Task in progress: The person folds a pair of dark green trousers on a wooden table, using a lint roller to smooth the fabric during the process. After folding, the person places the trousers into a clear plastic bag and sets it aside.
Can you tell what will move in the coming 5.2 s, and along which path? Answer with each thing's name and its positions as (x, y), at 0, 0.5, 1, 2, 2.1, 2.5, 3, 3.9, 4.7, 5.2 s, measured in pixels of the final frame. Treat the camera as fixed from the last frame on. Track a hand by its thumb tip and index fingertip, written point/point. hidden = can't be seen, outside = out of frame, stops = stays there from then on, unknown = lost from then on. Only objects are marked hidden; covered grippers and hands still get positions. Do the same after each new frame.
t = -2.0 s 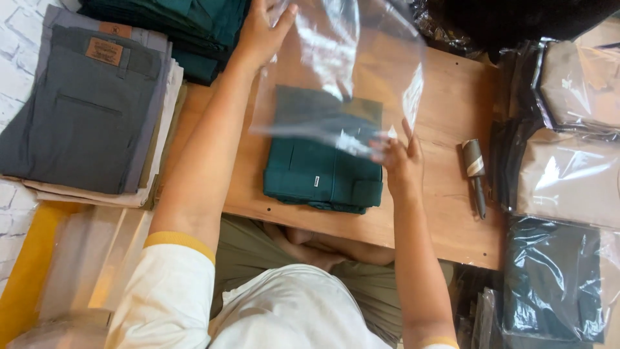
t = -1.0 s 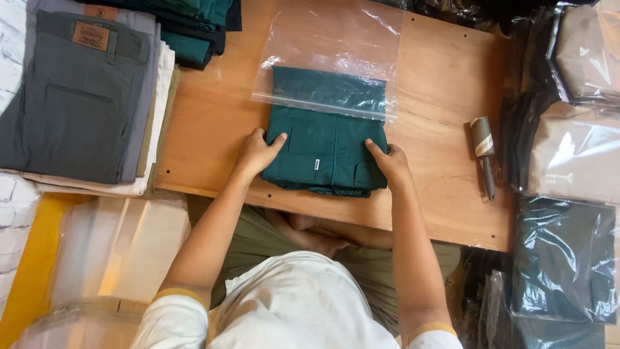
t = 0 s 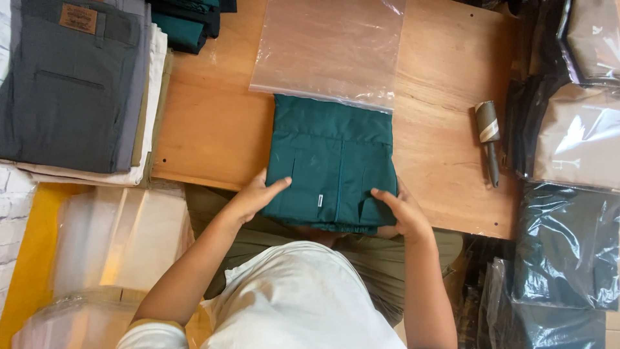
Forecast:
folded dark green trousers: (331, 163) (333, 187) (358, 152) (377, 156) (381, 156) (404, 182) (406, 189) (369, 193) (354, 179) (362, 172)
clear plastic zip bag: (329, 41) (329, 41) (329, 41) (329, 41) (329, 41) (327, 48) (333, 47) (336, 63) (340, 66) (347, 69)
left hand: (296, 178)/(285, 167) (296, 203)/(291, 192) (340, 195)/(323, 214) (328, 160)/(328, 162) (312, 127)/(309, 113) (310, 110)/(313, 91) (321, 101)/(316, 99) (329, 118)/(330, 113) (347, 119)/(351, 113) (354, 135)/(356, 128)
right hand: (366, 186)/(382, 167) (369, 212)/(379, 190) (321, 223)/(366, 196) (370, 201)/(394, 177) (376, 200)/(397, 178) (401, 220)/(412, 207) (401, 229)/(420, 205) (377, 243)/(393, 212) (371, 228)/(385, 196) (368, 210)/(382, 185)

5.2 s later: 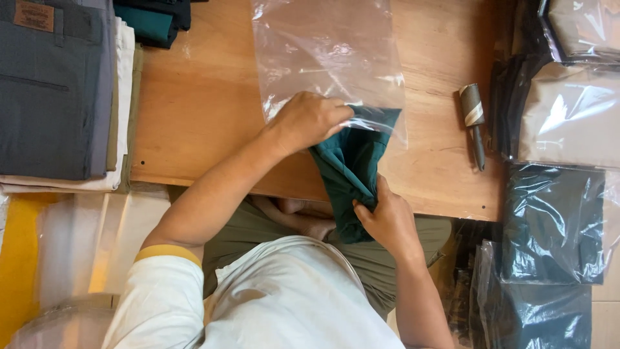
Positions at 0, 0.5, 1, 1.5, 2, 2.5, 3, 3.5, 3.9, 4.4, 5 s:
folded dark green trousers: (351, 165) (343, 127) (335, 113) (330, 111) (319, 105) (312, 79) (306, 76) (313, 74) (313, 54) (312, 59) (315, 106)
clear plastic zip bag: (329, 60) (342, 81) (327, 77) (320, 71) (320, 68) (313, 69) (305, 76) (305, 79) (307, 78) (306, 82) (308, 127)
left hand: (341, 127)/(342, 120) (359, 144)/(355, 148) (361, 150)/(363, 141) (297, 166)/(265, 150) (300, 145)/(306, 142) (300, 154)/(309, 158) (299, 154)/(303, 149) (288, 158)/(291, 148) (286, 171)/(290, 162) (231, 167)/(227, 148) (258, 161)/(235, 135)
right hand: (358, 203)/(372, 177) (348, 173)/(362, 168) (340, 148)/(348, 160) (332, 144)/(348, 160) (326, 138)/(344, 137) (318, 106)/(341, 81) (294, 134)/(314, 93) (298, 132)/(296, 97) (289, 128)/(302, 91) (387, 156)/(400, 152) (377, 163)/(395, 149)

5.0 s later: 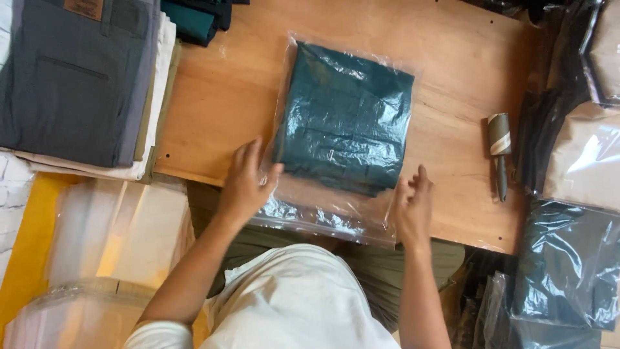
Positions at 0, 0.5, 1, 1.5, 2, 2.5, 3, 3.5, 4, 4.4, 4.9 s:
folded dark green trousers: (344, 118) (343, 115) (342, 110) (342, 134) (330, 175) (331, 175) (325, 202) (363, 218) (593, 290) (586, 271) (594, 266)
clear plastic zip bag: (337, 139) (337, 135) (334, 138) (337, 151) (330, 176) (329, 176) (323, 201) (361, 217) (594, 292) (586, 271) (596, 268)
left hand: (281, 166)/(261, 138) (285, 163)/(257, 141) (279, 161)/(272, 155) (274, 198)/(274, 185) (249, 225)/(253, 223) (242, 201)/(254, 208) (262, 203)/(271, 207) (301, 212)/(298, 180) (561, 233)/(588, 218) (560, 256)/(588, 233) (561, 246)/(592, 230)
right hand: (399, 181)/(418, 169) (366, 191)/(398, 174) (375, 188)/(380, 188) (381, 221)/(389, 216) (374, 245)/(372, 248) (392, 248)/(376, 238) (371, 258)/(379, 235) (401, 268)/(408, 260) outside (549, 309)/(558, 308) (562, 315)/(588, 326)

